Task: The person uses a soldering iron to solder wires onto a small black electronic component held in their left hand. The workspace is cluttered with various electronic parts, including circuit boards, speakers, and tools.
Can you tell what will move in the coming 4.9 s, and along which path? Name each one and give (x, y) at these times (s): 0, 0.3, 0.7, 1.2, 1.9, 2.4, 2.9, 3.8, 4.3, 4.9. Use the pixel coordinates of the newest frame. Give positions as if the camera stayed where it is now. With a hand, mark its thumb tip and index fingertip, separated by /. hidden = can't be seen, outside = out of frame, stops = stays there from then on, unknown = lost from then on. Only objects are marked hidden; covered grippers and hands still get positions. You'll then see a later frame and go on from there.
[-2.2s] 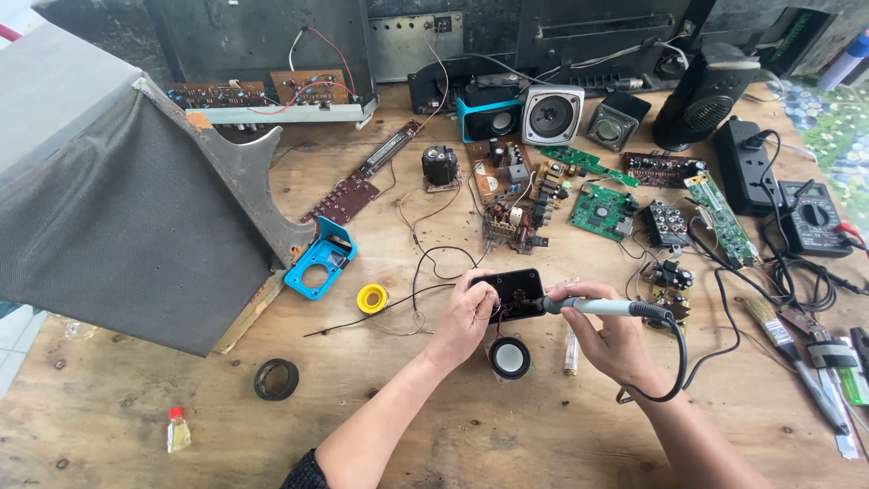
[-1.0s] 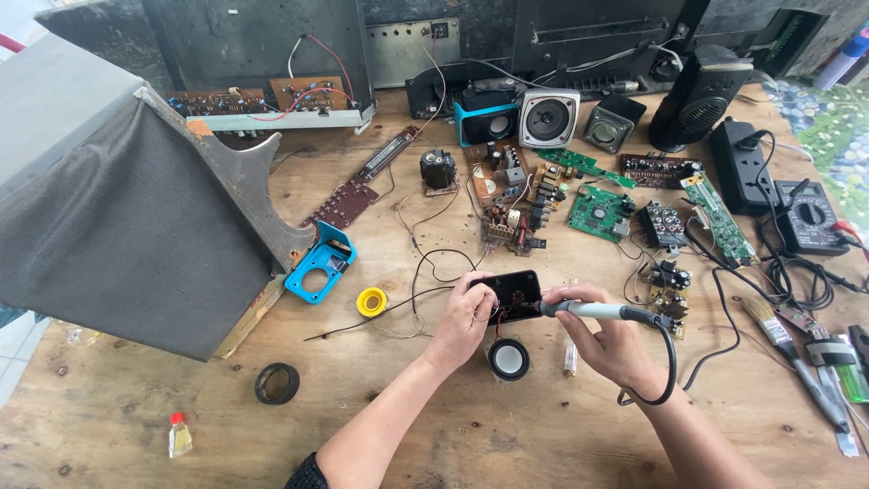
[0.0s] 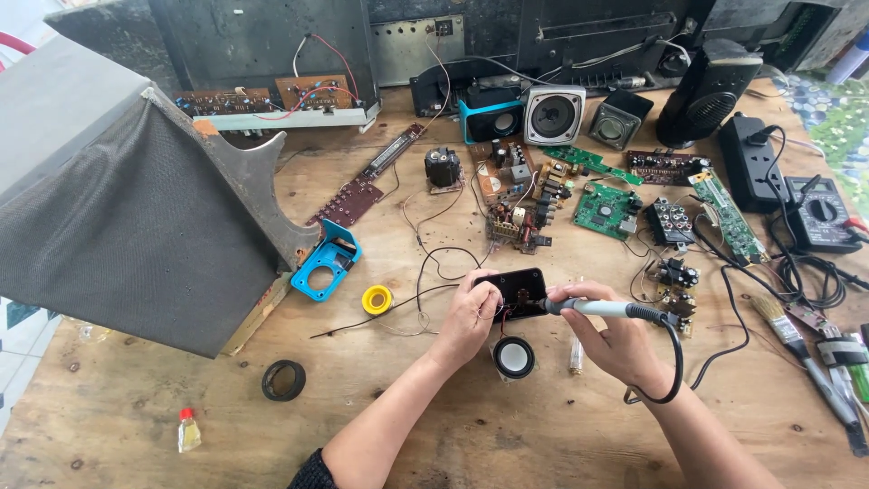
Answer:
left hand: (494, 294)/(498, 304) (494, 293)/(498, 304) (495, 294)/(498, 304) (495, 293)/(497, 304) (495, 293)/(497, 304) (496, 293)/(498, 305) (495, 293)/(498, 305) (498, 296)/(498, 302) (510, 309)/(500, 295) (512, 311)/(499, 294)

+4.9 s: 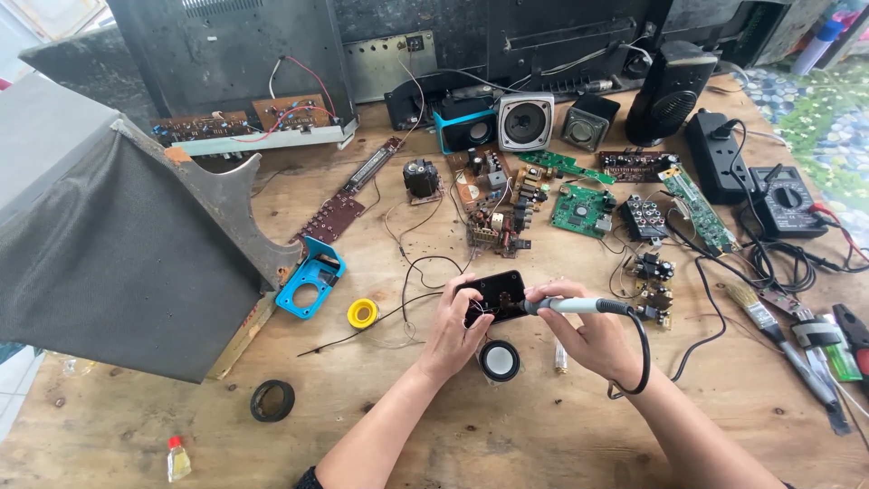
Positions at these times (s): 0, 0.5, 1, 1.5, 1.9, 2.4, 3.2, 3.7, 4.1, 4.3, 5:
left hand: (493, 315)/(480, 299) (492, 314)/(480, 300) (493, 313)/(480, 299) (492, 313)/(479, 299) (494, 316)/(478, 296) (496, 320)/(472, 305) (502, 336)/(478, 307) (500, 339)/(479, 309) (475, 315)/(478, 310) (471, 309)/(479, 309) (468, 306)/(477, 312)

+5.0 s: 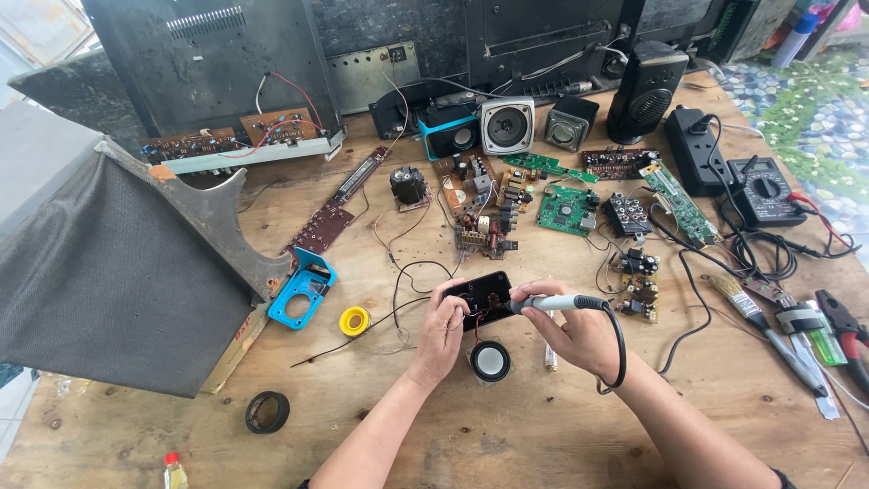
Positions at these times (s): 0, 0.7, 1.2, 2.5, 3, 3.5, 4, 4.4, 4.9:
grey soldering iron: (554, 302) (553, 301) (555, 303) (572, 287) (555, 306) (556, 313) (553, 313) (551, 313) (559, 311)
right hand: (522, 311)/(521, 294) (522, 312)/(523, 295) (522, 312)/(522, 295) (536, 294)/(536, 282) (522, 313)/(521, 298) (520, 316)/(521, 303) (518, 317)/(518, 304) (517, 316)/(516, 304) (519, 315)/(523, 299)

